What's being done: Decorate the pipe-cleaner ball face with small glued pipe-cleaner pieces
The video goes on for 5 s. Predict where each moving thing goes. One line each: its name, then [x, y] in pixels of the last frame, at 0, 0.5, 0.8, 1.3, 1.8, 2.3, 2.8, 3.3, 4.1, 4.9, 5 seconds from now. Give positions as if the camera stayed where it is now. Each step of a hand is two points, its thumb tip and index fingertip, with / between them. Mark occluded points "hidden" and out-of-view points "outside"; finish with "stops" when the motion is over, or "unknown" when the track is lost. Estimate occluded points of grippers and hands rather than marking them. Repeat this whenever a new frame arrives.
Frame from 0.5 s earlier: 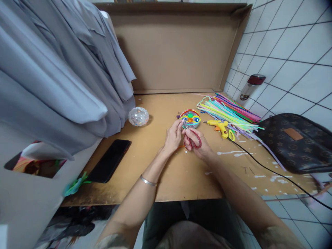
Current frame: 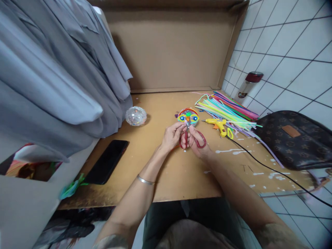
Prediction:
red-handled scissors: [190, 135] [192, 136] [192, 137] [191, 135] [194, 131] [207, 134] [203, 133] [209, 136] stops
pink pipe cleaner piece: [186, 124] [185, 124] [185, 125] [185, 126] [171, 119] [175, 119] [172, 118] [165, 117] [168, 116] [183, 124] [185, 125]
orange pipe cleaner piece: [179, 145] [179, 145] [179, 145] [179, 145] [179, 145] [179, 145] [179, 145] [176, 141] hidden [248, 138] [248, 138]
left hand: [184, 125]/[188, 126] [182, 126]/[186, 125] [182, 125]/[185, 125] [183, 128]/[188, 127] [171, 120]/[174, 122] [174, 122]/[177, 123] [171, 120]/[175, 121] [164, 117]/[168, 119] [168, 117]/[172, 120] [185, 123]/[182, 133] [187, 125]/[186, 133]
right hand: [190, 125]/[184, 134] [188, 126]/[188, 135] [186, 125]/[188, 135] [187, 125]/[188, 135] [185, 134]/[190, 129] [208, 134]/[208, 134] [206, 137]/[203, 133] [183, 138]/[179, 140] [224, 141]/[221, 136] [183, 122]/[183, 126] [186, 123]/[186, 127]

